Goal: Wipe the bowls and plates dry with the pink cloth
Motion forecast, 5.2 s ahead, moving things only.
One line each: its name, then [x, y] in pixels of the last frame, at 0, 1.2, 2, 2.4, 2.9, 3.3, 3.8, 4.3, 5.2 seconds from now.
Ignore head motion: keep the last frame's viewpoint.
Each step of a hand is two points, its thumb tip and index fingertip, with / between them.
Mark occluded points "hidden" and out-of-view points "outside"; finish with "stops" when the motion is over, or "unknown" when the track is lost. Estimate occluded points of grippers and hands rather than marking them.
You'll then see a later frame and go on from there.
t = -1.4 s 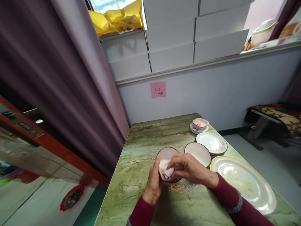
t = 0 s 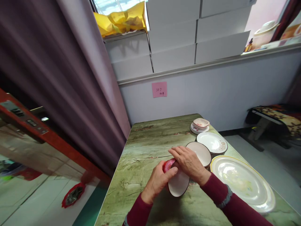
red floral bowl with white inside: [177, 179] [177, 175] [170, 157] [171, 155] [169, 157] [173, 154] [168, 157] [171, 154] [170, 156]
pink cloth: [178, 166] [176, 171] [179, 170] [182, 162] [181, 154] [181, 160] [176, 158] [184, 158] [180, 153]
left hand: [176, 170]/[173, 165] [169, 162]/[173, 161] [170, 163]/[164, 149] [165, 162]/[159, 150] [167, 162]/[165, 158] [172, 159]/[172, 156] [163, 164]/[164, 162] [170, 160]/[175, 166] [166, 160]/[164, 155]
right hand: [174, 159]/[171, 154] [174, 163]/[171, 149] [172, 157]/[169, 159] [177, 153]/[175, 155] [180, 151]/[173, 144] [176, 152]/[173, 155] [182, 152]/[172, 144] [177, 150]/[174, 149] [182, 150]/[175, 142]

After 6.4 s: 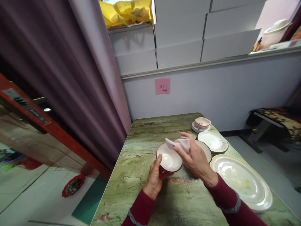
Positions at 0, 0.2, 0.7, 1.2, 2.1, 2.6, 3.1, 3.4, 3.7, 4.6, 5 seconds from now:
red floral bowl with white inside: [169, 159] [169, 159] [173, 162] [172, 160] [169, 159] [172, 163] [171, 161] [171, 163] [170, 167] [178, 174] [178, 182]
pink cloth: [179, 145] [168, 158] [169, 168] [171, 164] [169, 163] [170, 161] [168, 166] [176, 154] [168, 157] [179, 153] [180, 142]
left hand: [161, 155]/[166, 156] [161, 154]/[166, 154] [166, 157]/[170, 160] [165, 157]/[169, 158] [160, 153]/[166, 155] [160, 154]/[169, 153] [164, 156]/[169, 157] [164, 158]/[167, 157] [170, 167]/[168, 159] [172, 165]/[173, 164] [173, 172]/[172, 172]
right hand: [175, 149]/[180, 136] [174, 152]/[174, 139] [174, 171]/[169, 172] [173, 164]/[171, 167] [177, 163]/[174, 164] [178, 149]/[176, 142] [170, 172]/[166, 170] [177, 147]/[172, 149] [181, 166]/[166, 147] [178, 144]/[181, 149] [183, 126]/[185, 130]

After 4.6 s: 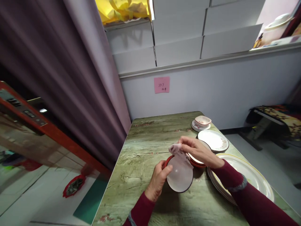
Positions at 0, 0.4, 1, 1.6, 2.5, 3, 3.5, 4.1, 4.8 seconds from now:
red floral bowl with white inside: [179, 174] [179, 182] [182, 184] [179, 169] [179, 174] [178, 171] [171, 161] [174, 150] [171, 152]
pink cloth: [180, 154] [181, 142] [177, 142] [179, 141] [178, 165] [176, 167] [174, 158] [175, 158] [182, 155]
left hand: [173, 166]/[173, 164] [173, 172]/[173, 172] [176, 172]/[176, 174] [171, 159]/[173, 162] [172, 163]/[174, 162] [171, 160]/[173, 161] [168, 156]/[167, 153] [167, 159]/[160, 145] [167, 156]/[165, 153]
right hand: [179, 145]/[182, 149] [183, 126]/[186, 130] [184, 117]/[186, 123] [186, 123]/[187, 129] [179, 155]/[170, 149] [175, 160]/[168, 149] [174, 148]/[172, 146] [176, 149]/[175, 147] [177, 150]/[176, 141]

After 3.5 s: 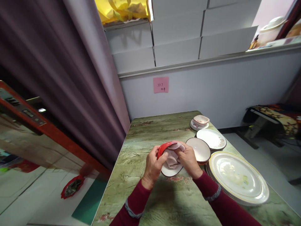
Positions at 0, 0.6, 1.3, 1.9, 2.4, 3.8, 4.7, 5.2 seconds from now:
red floral bowl with white inside: [171, 158] [173, 148] [170, 150] [171, 150] [168, 152] [172, 149] [172, 148] [161, 151]
pink cloth: [173, 156] [174, 156] [181, 153] [183, 147] [180, 151] [173, 161] [186, 149] [191, 153]
left hand: [168, 154]/[166, 151] [166, 156]/[159, 143] [166, 154]/[165, 151] [171, 159]/[165, 152] [166, 156]/[165, 155] [166, 154]/[165, 152] [162, 148]/[167, 146] [156, 147]/[156, 143]
right hand: [173, 146]/[171, 144] [175, 147]/[174, 145] [176, 148]/[175, 139] [182, 147]/[178, 140] [175, 151]/[175, 139] [176, 150]/[174, 148] [184, 146]/[184, 137] [195, 148]/[200, 138]

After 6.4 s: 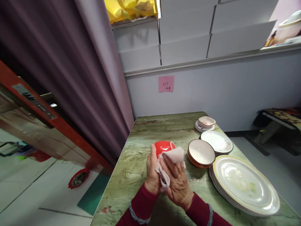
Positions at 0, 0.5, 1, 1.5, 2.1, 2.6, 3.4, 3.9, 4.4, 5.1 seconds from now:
red floral bowl with white inside: [167, 160] [169, 159] [165, 149] [172, 157] [164, 163] [167, 163] [168, 149] [163, 154] [162, 158] [167, 173]
pink cloth: [168, 164] [171, 139] [174, 172] [178, 182] [192, 151] [168, 165] [175, 152] [167, 158] [166, 164] [173, 177]
right hand: [161, 184]/[161, 162] [175, 138]/[165, 142] [181, 146]/[167, 150] [173, 161]/[171, 161] [192, 149]/[190, 140] [170, 187]/[169, 158] [169, 161]/[164, 157] [165, 166]/[158, 161] [160, 173]/[154, 167] [178, 183]/[169, 178]

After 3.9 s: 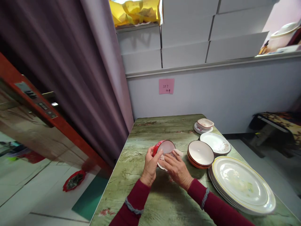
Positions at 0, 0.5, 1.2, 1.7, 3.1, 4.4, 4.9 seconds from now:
red floral bowl with white inside: [164, 154] [164, 158] [168, 173] [172, 174] [180, 166] [176, 165] [169, 174]
pink cloth: [168, 159] [167, 164] [174, 177] [180, 174] [195, 167] [182, 176] [175, 173]
left hand: [163, 150]/[158, 148] [161, 155]/[158, 152] [163, 167]/[158, 163] [177, 177]/[164, 157] [176, 174]/[169, 162] [173, 174]/[171, 168] [163, 179]/[166, 171]
right hand: [166, 167]/[159, 161] [161, 173]/[155, 167] [178, 183]/[170, 178] [186, 183]/[184, 161] [189, 164]/[186, 154] [179, 164]/[178, 163] [179, 170]/[170, 162]

